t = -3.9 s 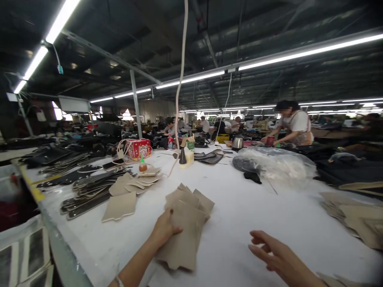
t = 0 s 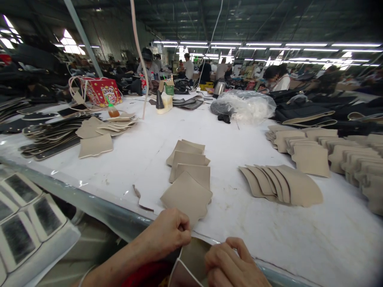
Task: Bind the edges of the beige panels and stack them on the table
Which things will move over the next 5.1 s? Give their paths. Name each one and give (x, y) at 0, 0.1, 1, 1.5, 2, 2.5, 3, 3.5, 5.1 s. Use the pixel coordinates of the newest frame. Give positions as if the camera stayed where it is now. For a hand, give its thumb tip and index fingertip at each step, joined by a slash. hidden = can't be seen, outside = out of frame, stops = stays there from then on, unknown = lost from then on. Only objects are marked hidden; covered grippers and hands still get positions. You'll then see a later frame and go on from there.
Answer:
beige tabbed panel: (189, 267) (191, 266) (190, 282) (191, 286) outside outside outside outside (313, 181)
left hand: (186, 236)/(186, 243) (195, 237)/(192, 248) (186, 263)/(192, 268) (189, 265)/(179, 285) (202, 268)/(202, 281) (198, 267)/(195, 283) (211, 271)/(208, 286) (207, 269)/(205, 284) (174, 194)/(176, 187)
right hand: (211, 261)/(213, 283) (209, 255)/(210, 273) (218, 270)/(199, 265) (215, 269)/(206, 279) (211, 271)/(207, 267) (217, 278)/(218, 279) (224, 284)/(226, 284) (229, 278)/(231, 285) (284, 180)/(283, 174)

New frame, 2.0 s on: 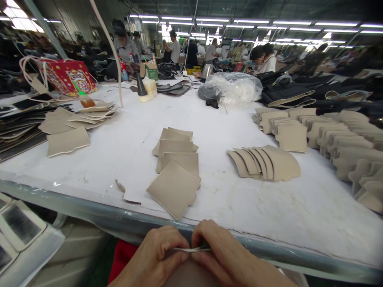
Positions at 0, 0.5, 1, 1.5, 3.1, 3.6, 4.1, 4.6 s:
beige tabbed panel: (191, 271) (196, 270) (205, 272) (205, 271) (294, 157) (295, 164) stops
beige tabbed panel: (174, 188) (174, 188) (174, 188) (174, 188) (176, 190) (189, 224) (179, 243) (182, 246)
left hand: (190, 252)/(191, 264) (187, 252)/(185, 267) (199, 253)/(198, 267) (196, 252)/(195, 265) (161, 184)/(163, 177) (182, 208)/(180, 217) (184, 220)/(182, 227) (184, 225)/(180, 231)
right hand: (200, 253)/(196, 250) (206, 258)/(207, 259) (213, 262)/(214, 262) (217, 256)/(219, 262) (268, 158)/(268, 153) (202, 212)/(202, 215) (197, 226)/(191, 226) (196, 228)/(196, 228)

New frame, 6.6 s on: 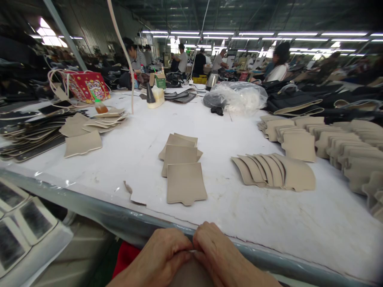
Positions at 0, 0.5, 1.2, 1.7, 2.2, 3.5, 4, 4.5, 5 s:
beige tabbed panel: (190, 273) (198, 271) (209, 272) (208, 270) (205, 271) (353, 193) (312, 174) (308, 176) (308, 176)
beige tabbed panel: (186, 183) (186, 183) (186, 183) (186, 183) (186, 183) hidden (191, 190) (196, 211) (187, 241)
left hand: (189, 257)/(193, 267) (192, 254)/(191, 267) (204, 258)/(204, 268) (202, 257)/(203, 266) (195, 258)/(187, 274) unknown
right hand: (202, 254)/(197, 256) (206, 262)/(205, 262) (217, 264)/(219, 264) (214, 259)/(221, 262) (222, 252)/(232, 268) outside/(368, 182) (270, 160)/(268, 159) (212, 209)/(213, 206) (208, 233)/(195, 225)

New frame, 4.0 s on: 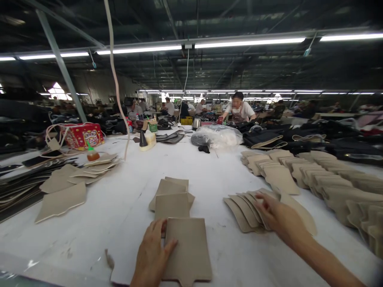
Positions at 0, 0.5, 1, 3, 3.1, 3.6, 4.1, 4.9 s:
beige tabbed panel: (186, 250) (193, 286) outside outside outside outside outside outside
left hand: (169, 237)/(167, 221) (180, 255)/(182, 264) outside outside outside outside outside outside
right hand: (256, 203)/(254, 200) (209, 280)/(210, 275) outside unknown

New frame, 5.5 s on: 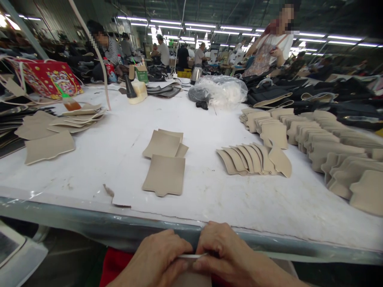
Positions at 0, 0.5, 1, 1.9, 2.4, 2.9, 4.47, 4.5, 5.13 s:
beige tabbed panel: (193, 273) (194, 272) (185, 270) hidden hidden hidden (294, 158) (295, 158) (294, 149)
fanned stack of beige panels: (249, 159) (249, 159) (249, 159) (249, 159) (249, 159) (249, 159) (289, 149) (292, 149) (288, 142)
left hand: (182, 259)/(186, 265) (189, 257)/(188, 272) (175, 252)/(169, 270) (175, 256)/(167, 267) unknown
right hand: (195, 264)/(200, 268) (204, 253)/(214, 268) (200, 253)/(216, 268) (180, 260)/(189, 269) unknown

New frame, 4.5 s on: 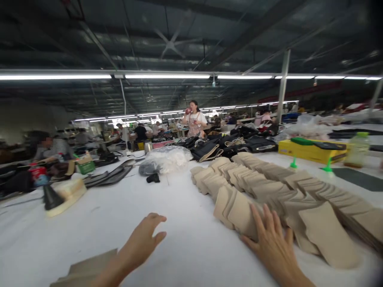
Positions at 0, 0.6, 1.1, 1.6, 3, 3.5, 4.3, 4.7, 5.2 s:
beige tabbed panel: (245, 218) (237, 211) (244, 220) stops
fanned stack of beige panels: (235, 211) (227, 207) (228, 216) stops
right hand: (246, 230)/(252, 207) (231, 220)/(244, 201) outside/(164, 286) outside unknown

